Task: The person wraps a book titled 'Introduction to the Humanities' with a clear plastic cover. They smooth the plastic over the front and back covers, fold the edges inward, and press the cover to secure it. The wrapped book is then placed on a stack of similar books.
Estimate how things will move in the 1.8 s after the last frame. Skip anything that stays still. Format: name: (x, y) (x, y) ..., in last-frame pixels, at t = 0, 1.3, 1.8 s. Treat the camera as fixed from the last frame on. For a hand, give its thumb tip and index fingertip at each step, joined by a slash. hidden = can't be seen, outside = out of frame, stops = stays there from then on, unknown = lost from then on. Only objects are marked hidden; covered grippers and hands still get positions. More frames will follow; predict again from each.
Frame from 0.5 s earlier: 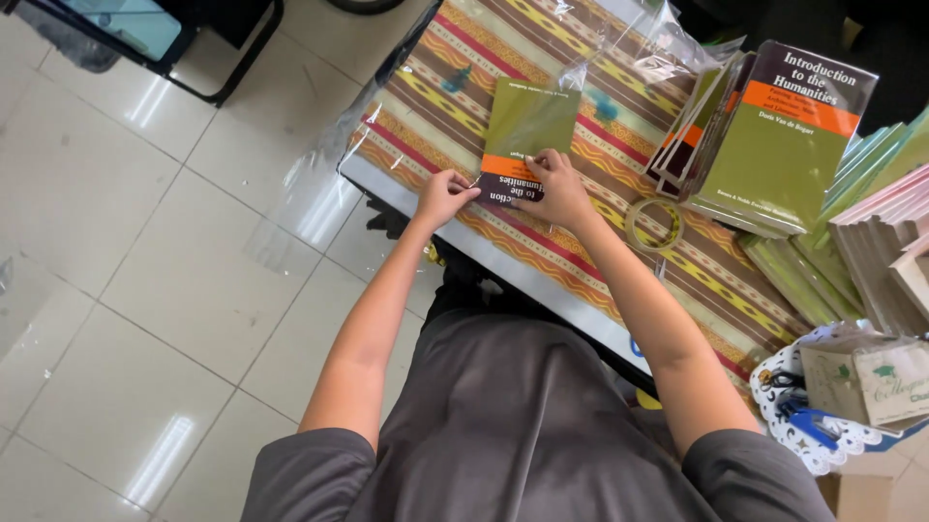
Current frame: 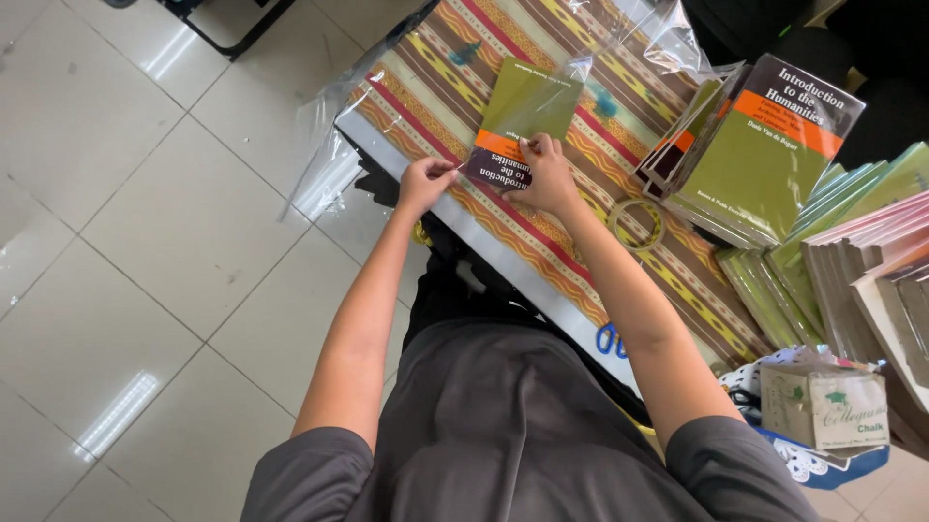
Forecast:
clear plastic strip: (460, 168) (457, 140) (461, 108)
left hand: (456, 173)/(452, 166) (455, 127)/(454, 137) (460, 84)/(454, 91)
right hand: (506, 202)/(524, 138) (490, 169)/(504, 79) (485, 173)/(500, 84)

